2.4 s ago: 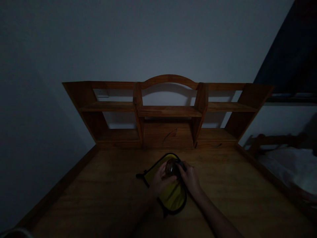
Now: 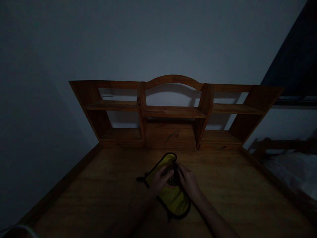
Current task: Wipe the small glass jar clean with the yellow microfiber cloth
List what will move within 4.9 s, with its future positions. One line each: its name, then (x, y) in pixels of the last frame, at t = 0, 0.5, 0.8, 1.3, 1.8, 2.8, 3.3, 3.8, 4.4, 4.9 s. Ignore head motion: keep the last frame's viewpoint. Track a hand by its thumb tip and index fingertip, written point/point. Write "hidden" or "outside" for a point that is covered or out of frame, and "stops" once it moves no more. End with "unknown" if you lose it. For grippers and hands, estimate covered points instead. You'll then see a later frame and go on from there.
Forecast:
small glass jar: (172, 175) (171, 175) (172, 176) (167, 168) (164, 164) (165, 165) (166, 165) stops
yellow microfiber cloth with black trim: (170, 189) (170, 188) (170, 188) (168, 185) (166, 183) (167, 184) stops
left hand: (173, 171)/(173, 168) (173, 171)/(173, 168) (172, 170)/(171, 167) (167, 166)/(163, 161) (168, 167)/(162, 159) (168, 168)/(165, 159) (170, 169)/(166, 159) (167, 166)/(164, 158) (168, 167)/(165, 158) (169, 170)/(166, 159)
right hand: (179, 171)/(174, 164) (180, 173)/(174, 163) (180, 172)/(176, 167) (175, 175)/(171, 164) (171, 178)/(165, 166) (170, 180)/(166, 167) (172, 181)/(167, 171) (172, 182)/(165, 167) (174, 180)/(167, 167) (171, 185)/(166, 175)

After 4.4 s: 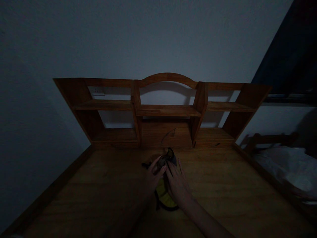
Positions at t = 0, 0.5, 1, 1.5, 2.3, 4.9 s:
yellow microfiber cloth with black trim: (163, 183) (163, 185) (163, 183) (165, 182) (165, 182) (170, 181)
left hand: (165, 167)/(161, 158) (166, 169)/(162, 158) (163, 165)/(161, 156) (165, 165)/(161, 155) (164, 165)/(161, 156) (156, 162)/(158, 160)
right hand: (171, 179)/(163, 166) (168, 184)/(163, 174) (166, 186)/(163, 164) (164, 182)/(164, 166) (165, 180)/(164, 163) (183, 163)/(181, 164)

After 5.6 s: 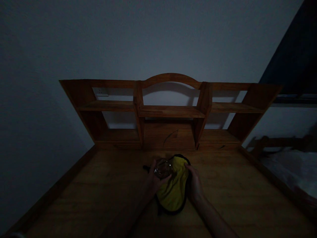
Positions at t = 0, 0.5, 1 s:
yellow microfiber cloth with black trim: (172, 184) (171, 184) (165, 185)
left hand: (159, 164)/(159, 159) (167, 175)/(158, 160) (161, 167)/(165, 160)
right hand: (187, 166)/(181, 165) (182, 168)/(178, 165) (164, 185)/(160, 170)

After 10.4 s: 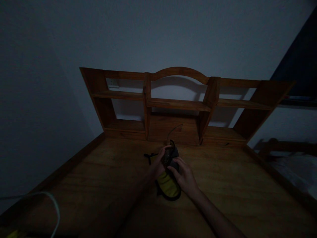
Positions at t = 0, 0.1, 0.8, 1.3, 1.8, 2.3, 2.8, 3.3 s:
left hand: (164, 148)/(170, 147) (161, 146)/(169, 153) (165, 152)/(167, 148) (172, 159)/(170, 145) (163, 149)/(172, 159) (172, 160)/(168, 146) (164, 147)/(172, 153) (166, 151)/(167, 148)
right hand: (171, 167)/(170, 162) (170, 171)/(166, 166) (168, 169)/(171, 164) (171, 165)/(172, 159) (170, 169)/(169, 162) (172, 165)/(174, 160) (172, 171)/(165, 167) (171, 169)/(164, 158)

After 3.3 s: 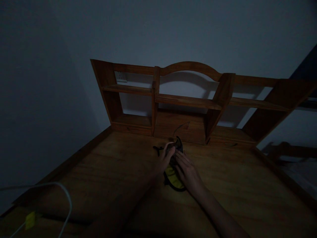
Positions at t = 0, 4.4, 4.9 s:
small glass jar: (173, 150) (172, 156) (176, 151)
left hand: (174, 148)/(175, 144) (173, 147)/(178, 151) (180, 154)/(178, 143)
right hand: (178, 166)/(172, 154) (177, 166)/(174, 162) (179, 163)/(180, 158)

